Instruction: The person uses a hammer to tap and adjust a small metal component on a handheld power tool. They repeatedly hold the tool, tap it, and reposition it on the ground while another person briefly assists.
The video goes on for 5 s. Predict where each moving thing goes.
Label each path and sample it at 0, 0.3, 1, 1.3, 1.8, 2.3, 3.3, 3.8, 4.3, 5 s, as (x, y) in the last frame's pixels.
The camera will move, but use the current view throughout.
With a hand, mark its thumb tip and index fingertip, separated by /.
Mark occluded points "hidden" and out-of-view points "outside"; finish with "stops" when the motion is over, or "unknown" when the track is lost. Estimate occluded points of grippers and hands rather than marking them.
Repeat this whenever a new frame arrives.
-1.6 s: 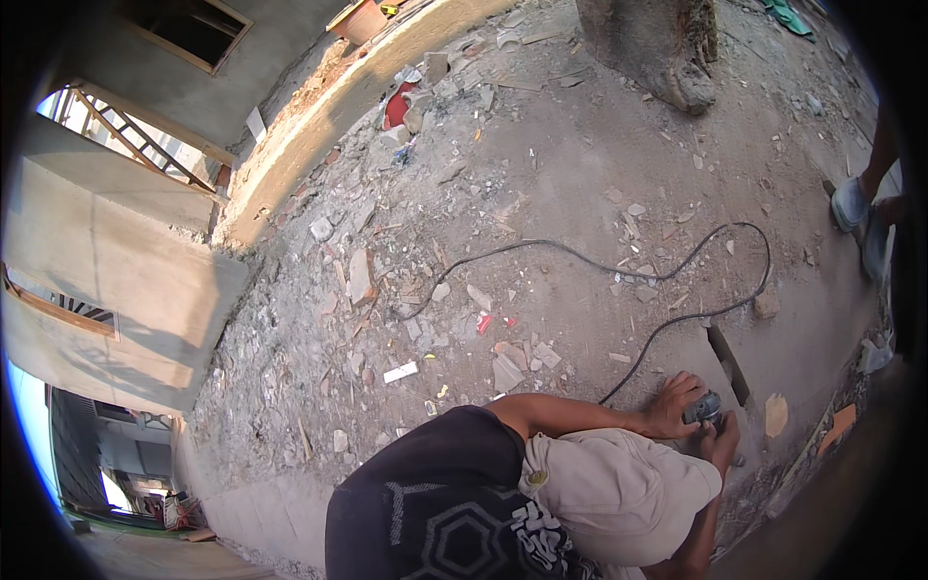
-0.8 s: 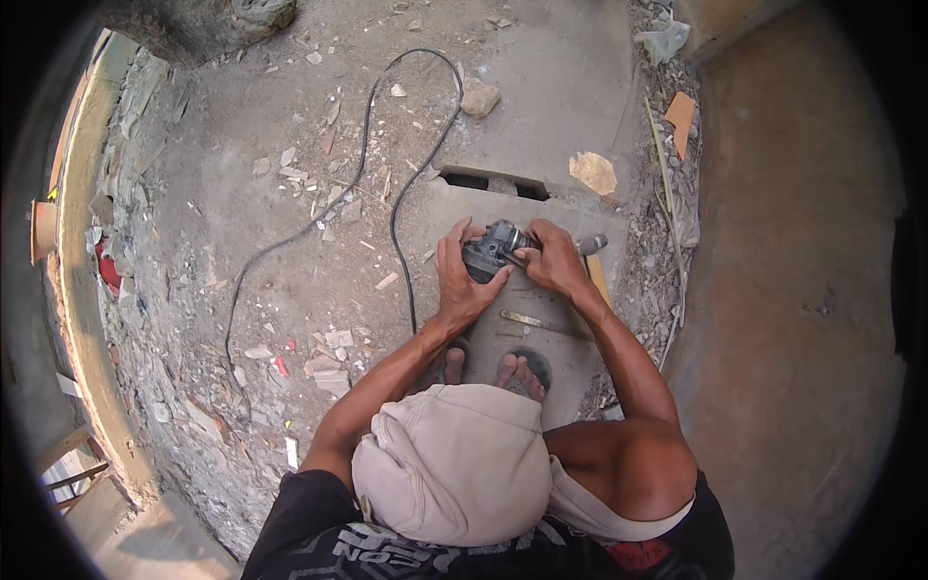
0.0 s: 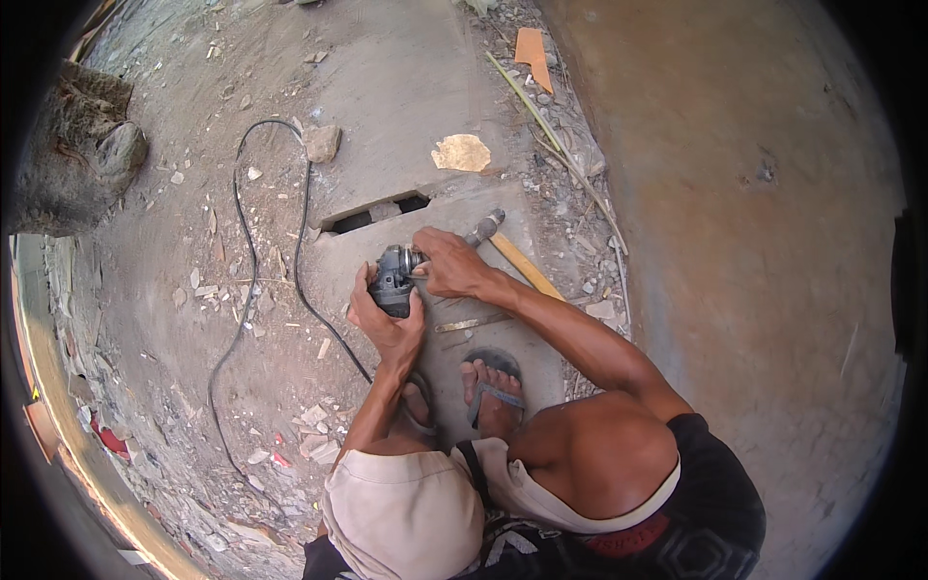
dark grey angle grinder: (392, 290) (394, 291) (400, 288) (401, 284) (406, 284) (412, 281) (401, 288) (390, 288) stops
left hand: (415, 293)/(365, 264) (418, 294)/(375, 270) (424, 292)/(367, 264) (423, 292)/(371, 262) (431, 292)/(374, 265) (431, 287)/(387, 265) (419, 286)/(381, 265) stops
right hand: (423, 270)/(423, 253) (427, 269)/(430, 253) (436, 263)/(437, 251) (442, 261)/(445, 251) (452, 258)/(453, 249) (451, 259)/(450, 249) (439, 265)/(428, 249) (437, 266)/(431, 253) (413, 258)/(415, 260) (416, 267)/(424, 260)

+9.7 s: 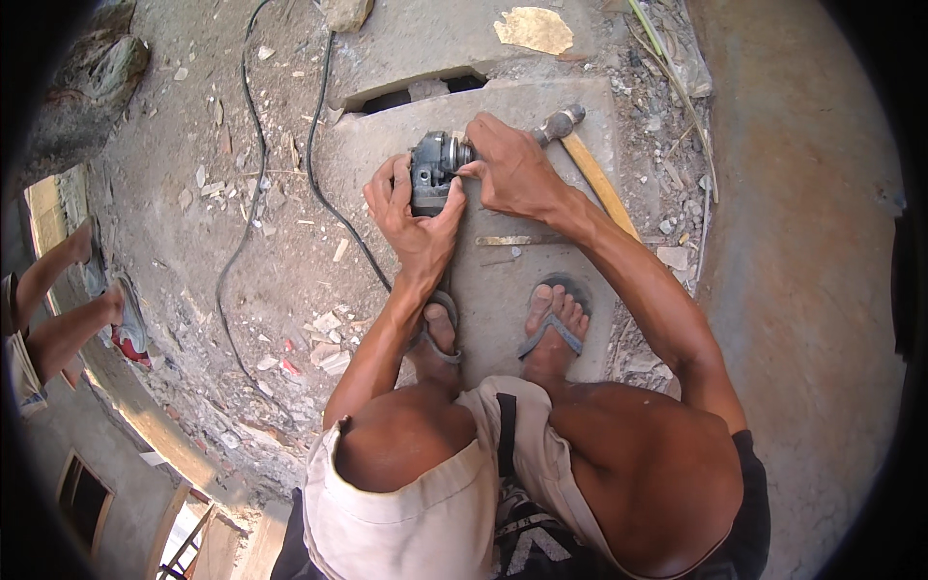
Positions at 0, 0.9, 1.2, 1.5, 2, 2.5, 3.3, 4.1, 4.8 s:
dark grey angle grinder: (431, 187) (426, 179) (426, 177) (435, 182) (425, 223) (425, 223) (425, 223) (424, 194) (424, 193)
black power cord: (264, 152) (264, 152) (264, 152) (264, 152) (264, 152) (263, 206) (271, 376) stops
left hand: (456, 184)/(416, 155) (457, 181)/(391, 134) (454, 180)/(396, 134) (463, 181)/(410, 141) (323, 143)/(267, 136) (269, 213)/(234, 188) (390, 257)/(357, 226) (456, 192)/(383, 152) (454, 191)/(377, 157)

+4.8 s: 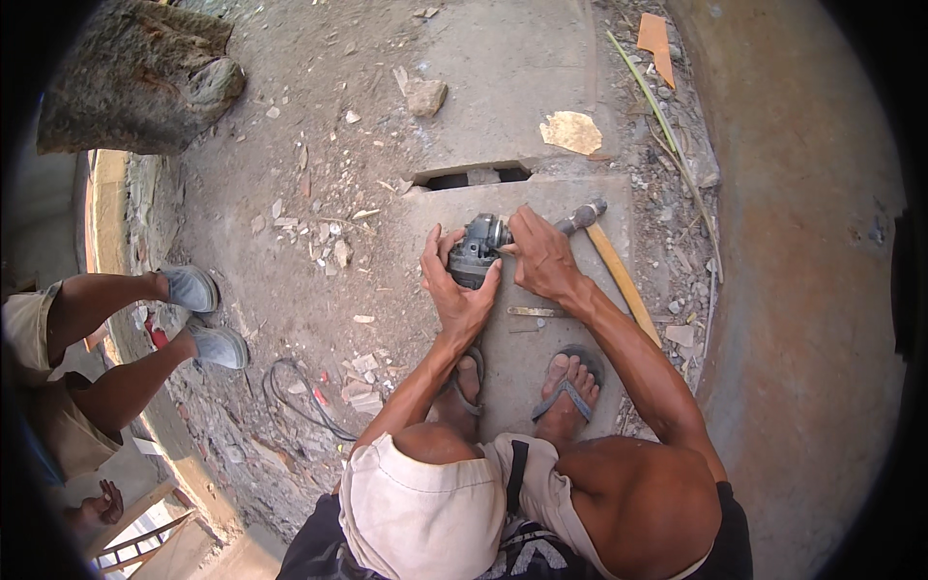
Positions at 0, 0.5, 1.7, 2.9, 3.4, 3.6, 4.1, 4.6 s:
dark grey angle grinder: (471, 262) (471, 272) (491, 268) stops
wooden-handled hammer: (616, 268) (616, 268) (616, 268) (616, 268) (616, 268) (616, 268) (611, 259) (605, 250)
large steel nail: hidden hidden hidden hidden hidden (516, 221) (529, 195) (505, 203)
left hand: (496, 265)/(438, 227) (498, 273)/(447, 230) (612, 425)/(656, 399) (593, 366)/(614, 332) (582, 350)/(584, 328) (528, 224)/(510, 221) (534, 198)/(533, 194) (503, 210)/(516, 205)
right hand: (517, 252)/(513, 230) (516, 251)/(511, 228) (515, 252)/(513, 234) (518, 251)/(521, 235) (514, 253)/(522, 238) (522, 251)/(521, 222) (545, 211)/(567, 145) (604, 264)/(616, 239)

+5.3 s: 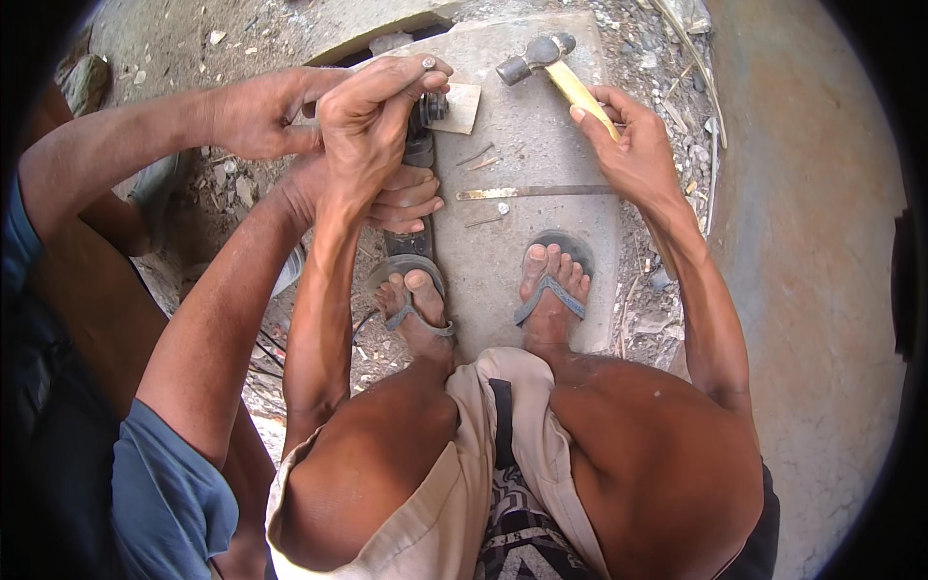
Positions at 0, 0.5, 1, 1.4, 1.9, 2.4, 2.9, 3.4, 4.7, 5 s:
wooden-handled hammer: (580, 99) (618, 80) (525, 18) outside outside (508, 21) (499, 19) (523, 15) (585, 21) (635, 12)
large steel nail: (429, 68) (432, 66) (446, 55) (447, 55) (437, 55) (451, 64) (444, 61) (446, 55) (452, 50) (456, 45)
left hand: (423, 80)/(437, 70) (423, 79)/(438, 70) (436, 78)/(448, 64) (438, 79)/(450, 68) (435, 74)/(446, 62) (440, 84)/(453, 70) (437, 81)/(450, 68) (438, 79)/(452, 65) (440, 73)/(454, 60) (442, 68)/(455, 60)
right hand: (578, 111)/(582, 101) (599, 86)/(596, 74) (556, 43)/outside (548, 13)/outside (558, 18)/outside (548, 44)/outside (543, 44)/outside (556, 38)/outside (580, 33)/outside outside

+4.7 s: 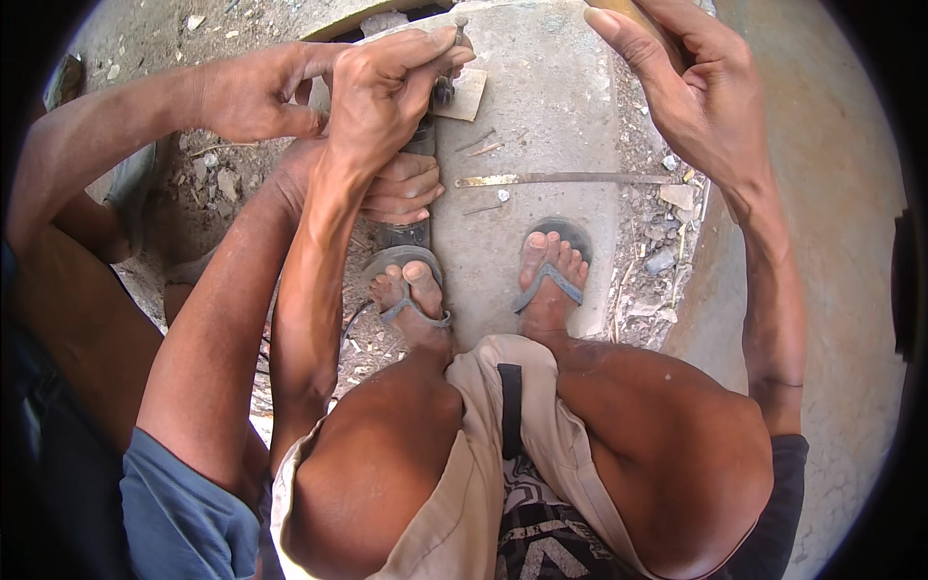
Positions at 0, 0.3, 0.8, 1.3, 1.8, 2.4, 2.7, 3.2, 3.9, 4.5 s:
wooden-handled hammer: (635, 17) (700, 23) (703, 20) (691, 20) (648, 29) (673, 29) (594, 17) (666, 19) (583, 12) (662, 22)
right hand: (610, 23)/outside outside outside outside (598, 18)/outside (609, 6)/outside (587, 29)/outside outside (589, 14)/outside (625, 18)/outside

